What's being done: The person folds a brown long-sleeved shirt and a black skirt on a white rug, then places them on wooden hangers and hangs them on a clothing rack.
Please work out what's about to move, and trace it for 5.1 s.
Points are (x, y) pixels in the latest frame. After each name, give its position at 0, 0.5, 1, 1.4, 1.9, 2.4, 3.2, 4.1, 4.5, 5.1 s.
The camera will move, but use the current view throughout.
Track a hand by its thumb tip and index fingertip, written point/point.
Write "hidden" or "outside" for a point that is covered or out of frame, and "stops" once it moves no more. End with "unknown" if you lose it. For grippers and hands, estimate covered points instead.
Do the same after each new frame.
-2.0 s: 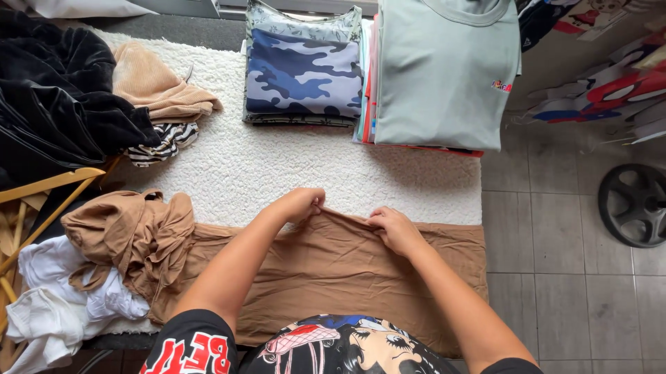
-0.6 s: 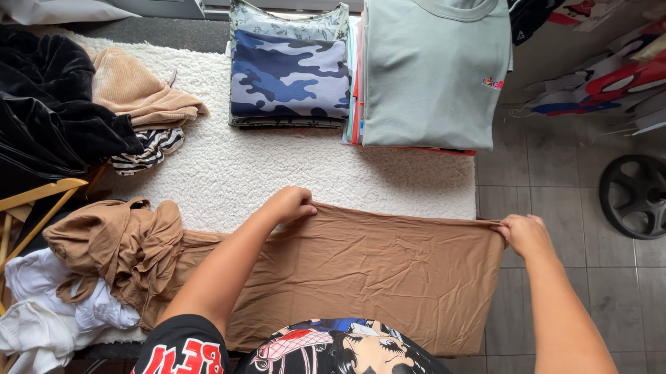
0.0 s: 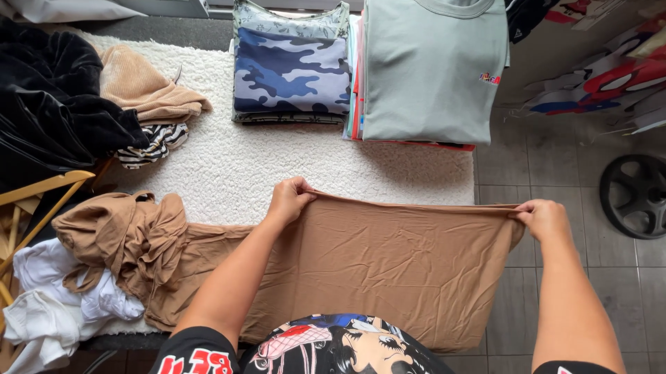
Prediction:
brown sleeveless garment: (333, 260) (330, 257) (289, 260) (301, 268) (290, 271) (286, 264) (284, 284) (295, 282) (283, 287) (275, 282)
left hand: (313, 196)/(310, 195) (318, 193)/(315, 185) (343, 228)/(350, 212) (277, 275)/(271, 242) (259, 262)/(236, 235) (220, 262)/(199, 235) (259, 307)/(243, 276) (259, 316)/(245, 286) (212, 315)/(180, 291) (181, 354)/(162, 324)
right hand: (516, 213)/(515, 211) (500, 211)/(494, 209) (386, 247)/(387, 227) (349, 261)/(358, 225) (343, 212)/(345, 196) (313, 193)/(318, 193) (334, 308)/(337, 274) (364, 317)/(381, 285) (436, 299)/(473, 282) (374, 304)/(406, 278)

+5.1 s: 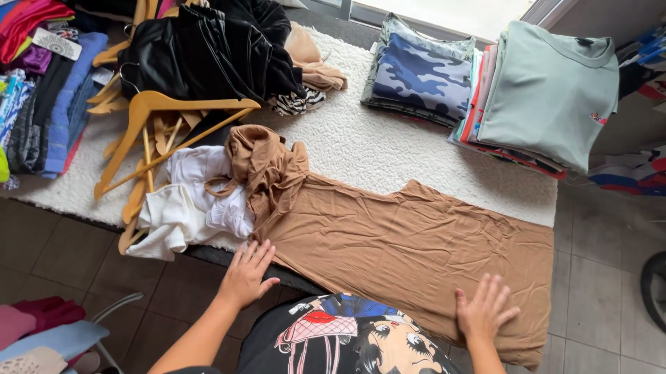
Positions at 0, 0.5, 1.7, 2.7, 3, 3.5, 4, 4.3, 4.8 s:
brown sleeveless garment: (375, 241) (353, 235) (377, 220) (405, 241) (404, 244) (400, 237) (400, 240) (399, 243) (410, 249)
wooden hanger: (149, 107) (147, 109) (176, 157) (325, 223) (309, 230) (321, 225) (326, 224) (337, 222) (388, 230)
left hand: (280, 279)/(274, 247) (140, 143)/(126, 127) (174, 180)/(168, 181) (306, 251)/(304, 218) (273, 213)/(254, 195) (298, 238)/(264, 199) (281, 223)/(280, 213) (278, 217)/(278, 205) (277, 206)/(277, 197)
right hand: (459, 286)/(490, 273) (355, 262)/(371, 228) (296, 169)/(299, 162) (311, 185)/(291, 181) (310, 189)/(294, 191) (324, 202)/(311, 213) (308, 249)/(318, 223) (325, 229)/(333, 224) (374, 240)/(383, 235)

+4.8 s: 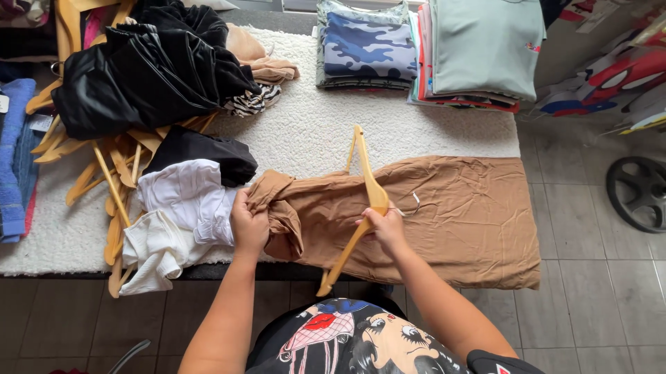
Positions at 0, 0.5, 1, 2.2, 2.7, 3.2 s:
brown sleeveless garment: (401, 208) (382, 217) (375, 212) (388, 202) (384, 210) (407, 208)
wooden hanger: (376, 201) (416, 198) (414, 193) (423, 190) (437, 182) (502, 166)
left hand: (263, 202)/(260, 194) (266, 208)/(260, 199) (338, 209)/(341, 184) (365, 265)/(370, 226) (315, 235)/(325, 223) (336, 251)/(348, 237)
right hand: (365, 211)/(372, 205) (406, 204)/(411, 200) (404, 204)/(410, 196) (415, 200)/(418, 192) (426, 192)/(430, 179) (489, 176)/(502, 153)

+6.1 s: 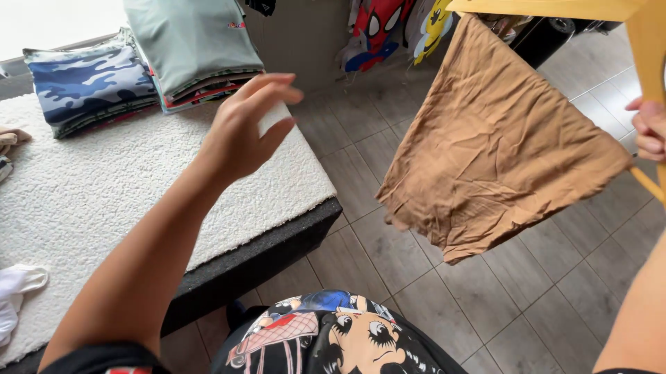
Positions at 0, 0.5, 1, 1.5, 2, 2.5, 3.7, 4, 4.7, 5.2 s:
brown sleeveless garment: (494, 151) (418, 91) (85, 108) (143, 183) (177, 200) (160, 211) (169, 202) stops
wooden hanger: (643, 26) outside (71, 68) (8, 219) (4, 266) outside outside stops
left hand: (288, 122)/(296, 101) (64, 260)/(64, 245) outside (55, 220)/(55, 214) (34, 265)/(32, 260) (5, 294)/outside (106, 310)/(86, 300) (113, 308)/(76, 303) (134, 282)/(110, 283) (117, 306)/(80, 301)
right hand: (633, 98)/(620, 106) (508, 63)/(506, 71) (147, 159)/(142, 143) (67, 269)/(68, 252) (178, 252)/(176, 242) (292, 199)/(307, 196) (288, 189)/(300, 192) (301, 186)/(310, 191) (275, 151)/(281, 146) (281, 158)/(287, 159)

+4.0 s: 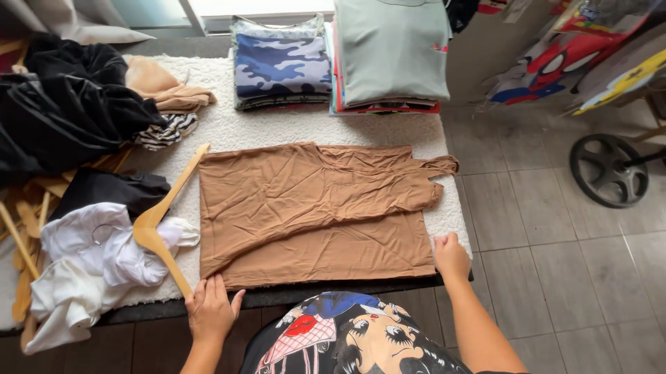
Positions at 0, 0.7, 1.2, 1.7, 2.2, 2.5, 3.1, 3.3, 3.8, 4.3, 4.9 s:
brown sleeveless garment: (317, 213) (316, 206) (316, 207) (314, 211) (304, 206) (304, 194) (301, 196) (297, 189) (315, 197) (316, 195) (309, 194)
left hand: (243, 288)/(219, 271) (260, 266)/(241, 258) (241, 281)/(215, 264) (228, 265)/(225, 265) (282, 218)/(268, 189) (258, 205)/(237, 183) (261, 178)/(238, 152) (256, 176)/(225, 151) (255, 176)/(224, 152) (298, 191)/(286, 160) (270, 181)/(253, 160)
right hand: (437, 236)/(444, 244) (425, 190)/(430, 184) (428, 200)/(431, 201) (426, 205)/(444, 196) (323, 220)/(317, 194) (353, 202)/(362, 176) (272, 186)/(279, 151) (303, 178)/(318, 146) (374, 162)/(398, 141) (345, 186)/(350, 156) (358, 162)/(371, 138)

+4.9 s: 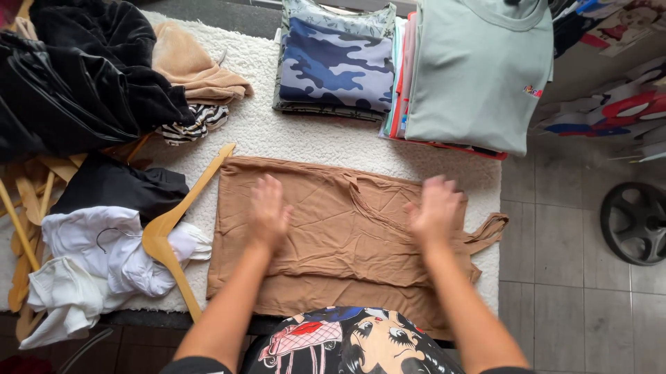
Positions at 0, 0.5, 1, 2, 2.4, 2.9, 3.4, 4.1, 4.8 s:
brown sleeveless garment: (338, 234) (338, 236) (339, 242) (349, 245) (348, 243) (343, 240) (336, 239) stops
left hand: (297, 209)/(283, 184) (278, 253)/(267, 221) (290, 251)/(276, 221) (343, 253)/(335, 223) (342, 254)/(335, 224) (394, 269)/(391, 239) (389, 272)/(386, 239) stops
right hand: (399, 207)/(420, 183) (383, 260)/(392, 230) (490, 261)/(500, 257) (453, 289)/(456, 287) (475, 274)/(475, 272) (433, 246)/(433, 240) (475, 239)/(476, 240) (524, 255)/(524, 242) (492, 243)/(491, 234)

